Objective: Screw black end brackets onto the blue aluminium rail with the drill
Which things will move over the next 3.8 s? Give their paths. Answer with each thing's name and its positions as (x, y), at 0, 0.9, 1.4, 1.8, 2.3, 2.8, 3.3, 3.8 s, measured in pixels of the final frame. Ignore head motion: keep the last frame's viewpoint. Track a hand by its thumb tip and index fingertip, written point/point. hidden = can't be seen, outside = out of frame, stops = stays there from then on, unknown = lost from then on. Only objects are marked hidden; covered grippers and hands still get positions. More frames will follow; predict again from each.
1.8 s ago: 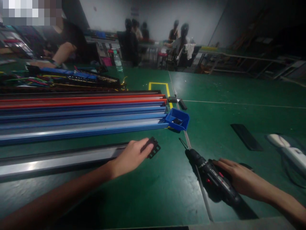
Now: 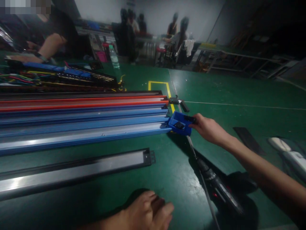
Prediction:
left hand: (168, 215)/(171, 209) (165, 208)/(167, 211) (165, 210)/(167, 210) unknown
right hand: (190, 124)/(193, 121) (185, 123)/(186, 119) (183, 120)/(183, 119) (184, 122)/(183, 121) (184, 129)/(186, 130) (183, 129)/(184, 130) stops

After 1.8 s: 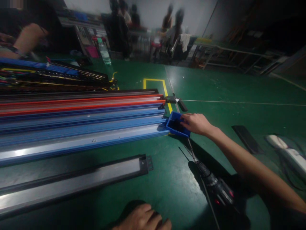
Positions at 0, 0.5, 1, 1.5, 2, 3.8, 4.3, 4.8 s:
right hand: (182, 123)/(182, 121) (183, 130)/(184, 131) (182, 130)/(182, 131) (183, 129)/(182, 131) (182, 128)/(183, 129) (183, 117)/(185, 120) (185, 116)/(184, 118) (176, 127)/(173, 129)

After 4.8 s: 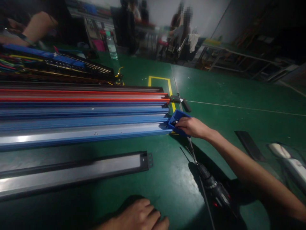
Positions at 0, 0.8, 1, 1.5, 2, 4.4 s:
right hand: (179, 127)/(175, 129) (179, 125)/(175, 123) (179, 125)/(177, 124) (179, 125)/(178, 127) (182, 121)/(182, 122) (181, 143)/(179, 144)

